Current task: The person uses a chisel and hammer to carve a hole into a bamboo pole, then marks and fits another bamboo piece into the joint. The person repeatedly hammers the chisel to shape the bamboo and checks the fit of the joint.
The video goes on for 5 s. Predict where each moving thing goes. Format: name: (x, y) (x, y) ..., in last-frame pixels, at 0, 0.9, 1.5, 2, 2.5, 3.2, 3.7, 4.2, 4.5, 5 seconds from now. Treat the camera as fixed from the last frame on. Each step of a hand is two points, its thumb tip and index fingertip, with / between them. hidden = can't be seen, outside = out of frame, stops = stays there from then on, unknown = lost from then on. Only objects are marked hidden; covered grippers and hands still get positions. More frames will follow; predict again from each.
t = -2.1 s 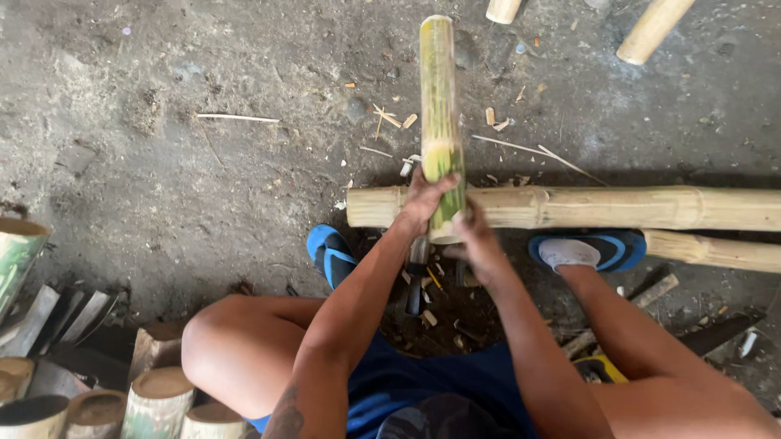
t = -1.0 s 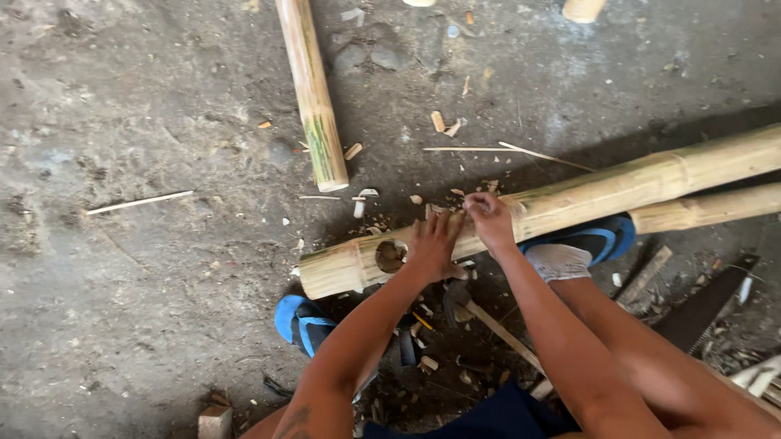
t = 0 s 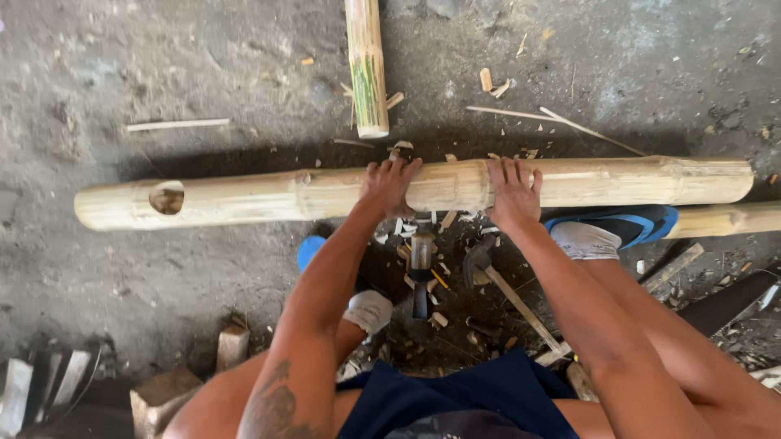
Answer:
long thick bamboo pole with carved hole: (421, 187) (368, 181) (358, 158) (369, 156) (386, 146) (390, 141) (370, 181) (356, 192) (359, 194) (385, 192)
yellow pencil: (439, 278) (444, 262) (447, 253) (489, 28) outside outside (577, 64) (532, 184) (528, 184) (522, 189)
bamboo frame with two rungs: outside outside outside outside outside outside outside (587, 58) (545, 90) (547, 94)
left hand: (413, 221)/(420, 163) (407, 216)/(411, 174) (416, 211)/(407, 187) (462, 126)/(457, 100) (514, 165)/(518, 105) (485, 162)/(485, 116) (435, 193)/(433, 136) (377, 220)/(380, 184) (375, 222)/(378, 183) (374, 231)/(370, 187)
right hand: (490, 212)/(496, 159) (435, 278)/(442, 267) (461, 266)/(463, 262) (500, 59)/(508, 54) outside outside (571, 28)/(559, 29) (531, 139)/(524, 138) (510, 140)/(507, 134) (508, 147)/(501, 144)

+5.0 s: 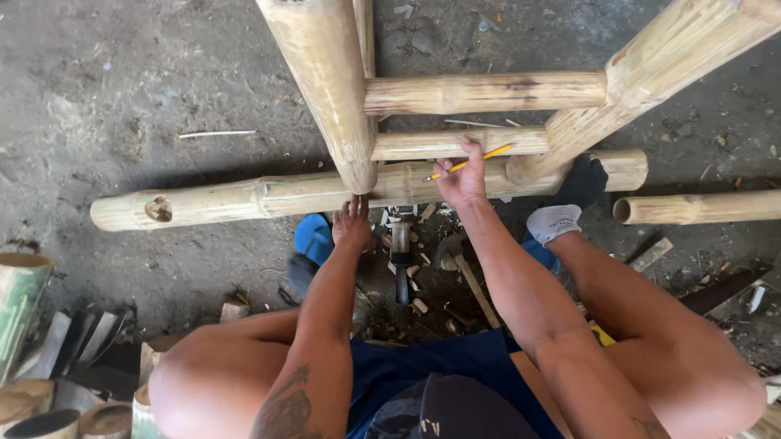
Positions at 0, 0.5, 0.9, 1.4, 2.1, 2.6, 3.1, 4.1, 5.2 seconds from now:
long thick bamboo pole with carved hole: (372, 187) (285, 184) stops
yellow pencil: (470, 162) (465, 162) (433, 160) (599, 193) (516, 178) (518, 189) (515, 178) hidden (343, 192)
bamboo frame with two rungs: (486, 93) (482, 95) (424, 92) (451, 63) (428, 91) (409, 132) (408, 114) (278, 146) (295, 127)
left hand: (364, 227)/(362, 188) (288, 159)/(286, 158) (286, 78)/(189, 16) (308, 73)/(204, 26) (483, 156)/(495, 115) (433, 169)/(428, 142) (440, 164)/(428, 124) (278, 157)/(182, 127) (297, 150)/(229, 100)
right hand: (465, 140)/(461, 140) (460, 139)/(452, 141) (421, 142)/(420, 145) (619, 179)/(581, 168) (491, 185)/(510, 150) (504, 181)/(513, 152) (504, 178)/(509, 154) (327, 164)/(321, 152) (332, 195)/(341, 179)

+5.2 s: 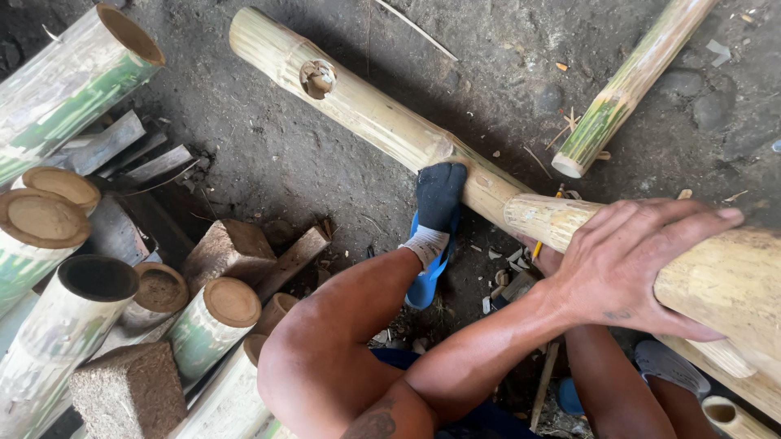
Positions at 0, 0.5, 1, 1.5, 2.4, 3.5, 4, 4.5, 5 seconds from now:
yellow pencil: (541, 241) (540, 247) (539, 252) (542, 253) (549, 307) (510, 285) (520, 281) (529, 277) (537, 274)
bamboo frame with two rungs: (720, 293) outside outside outside outside outside outside outside outside
left hand: (718, 338)/(709, 228) (775, 359)/outside (748, 341)/outside (753, 333)/outside (735, 317)/(759, 188) (747, 321)/(772, 195) (736, 327)/(764, 201) (718, 340)/(745, 216) (725, 342)/(750, 210)
right hand: (530, 237)/(546, 224) (556, 216)/(570, 205) (555, 213)/(565, 204) (560, 215)/(567, 206) (539, 290)/(542, 282) (504, 273)/(511, 260) (498, 249)/(510, 235) (524, 258)/(536, 246) (538, 259)/(535, 263)

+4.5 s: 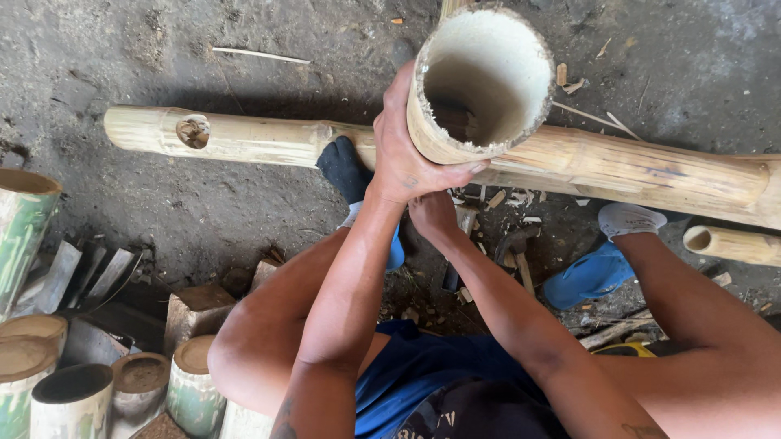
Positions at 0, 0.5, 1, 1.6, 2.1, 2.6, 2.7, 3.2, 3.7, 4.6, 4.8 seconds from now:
yellow pencil: (424, 203) (432, 197) (456, 182) (417, 130) (387, 90) (437, 144) (446, 154) (491, 202) (617, 213) (616, 202) (618, 201)
bamboo frame with two rungs: (628, 167) (630, 166) (624, 160) (579, 136) (555, 81) (613, 77) (625, 85) (616, 124) (595, 125) (583, 117) (590, 117)
left hand: (483, 163)/(422, 60) (481, 161)/(419, 54) (483, 148)/(419, 46) (479, 116)/(413, 0) (479, 75)/outside (476, 50)/outside (476, 52)/outside (462, 116)/(390, 31) (441, 112)/(361, 40) (431, 118)/(351, 47) (435, 117)/(352, 44)
right hand: (403, 189)/(409, 174) (424, 185)/(427, 190) (441, 173)/(444, 181) (438, 118)/(445, 103) (416, 100)/(419, 86) (426, 125)/(429, 109) (427, 132)/(429, 114) (491, 196)/(486, 207) (594, 201)/(610, 195) (600, 191)/(615, 178) (598, 190)/(609, 182)

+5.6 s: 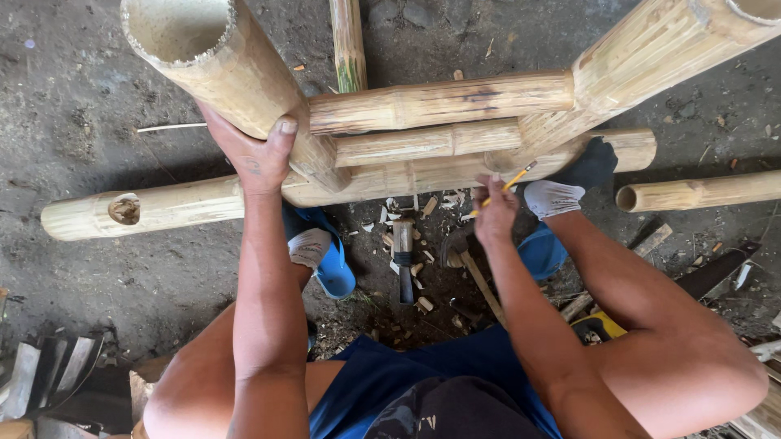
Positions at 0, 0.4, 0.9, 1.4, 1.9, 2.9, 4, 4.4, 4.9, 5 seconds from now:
yellow pencil: (502, 189) (463, 158) (595, 82) (546, 80) (604, 46) (585, 38) (436, 139) (410, 161) (418, 177) (428, 208)
bamboo frame with two rungs: (442, 102) (443, 69) (445, 24) (403, 54) (483, 41) (496, 51) (518, 29) (463, 88) (465, 105) (464, 102)
left hand: (288, 125)/(212, 77) (285, 100)/(201, 65) (401, 115)/(401, 90) (441, 143)/(450, 119) (425, 215)/(438, 180) (418, 197)/(406, 170) (355, 145)/(283, 91) (348, 168)/(301, 124) (350, 148)/(268, 75) (351, 143)/(270, 75)
right hand: (491, 176)/(483, 177) (450, 132)/(451, 144) (512, 77)/(542, 47) (463, 94)/(509, 52) (533, 53)/(543, 44) (503, 38)/outside (447, 142)/(428, 104) (427, 152)/(408, 128) (424, 167)/(412, 147) (419, 185)/(406, 176)

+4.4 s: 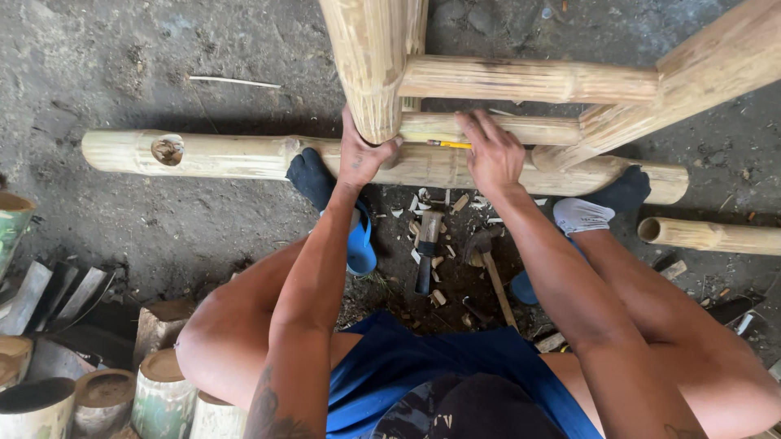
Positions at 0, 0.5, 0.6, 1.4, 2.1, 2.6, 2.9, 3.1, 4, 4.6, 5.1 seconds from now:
yellow pencil: (458, 145) (463, 162) (469, 193) (455, 213) (408, 175) hidden hidden hidden (404, 182) (371, 200) (386, 194)
bamboo frame with two rungs: (527, 80) (541, 90) (538, 87) (543, 81) (497, 87) (485, 101) (487, 104) (483, 105) (493, 101) (517, 104) (529, 101)
left hand: (401, 140)/(362, 90) (418, 115)/(355, 31) (419, 111)/(357, 31) (414, 116)/(369, 49) (407, 130)/(370, 40) (403, 142)/(372, 50) (401, 144)/(373, 52) (400, 145)/(368, 52) (405, 137)/(376, 53) (410, 142)/(375, 61) (412, 143)/(379, 62)
right hand: (474, 140)/(463, 112) (470, 154)/(464, 131) (463, 169)/(452, 158) (435, 210)/(437, 202) (391, 175)/(399, 152) (388, 153)/(395, 139) (388, 154)/(395, 141) (388, 154)/(395, 141) (398, 148)/(408, 135) (364, 193)/(368, 177) (381, 185)/(382, 179)

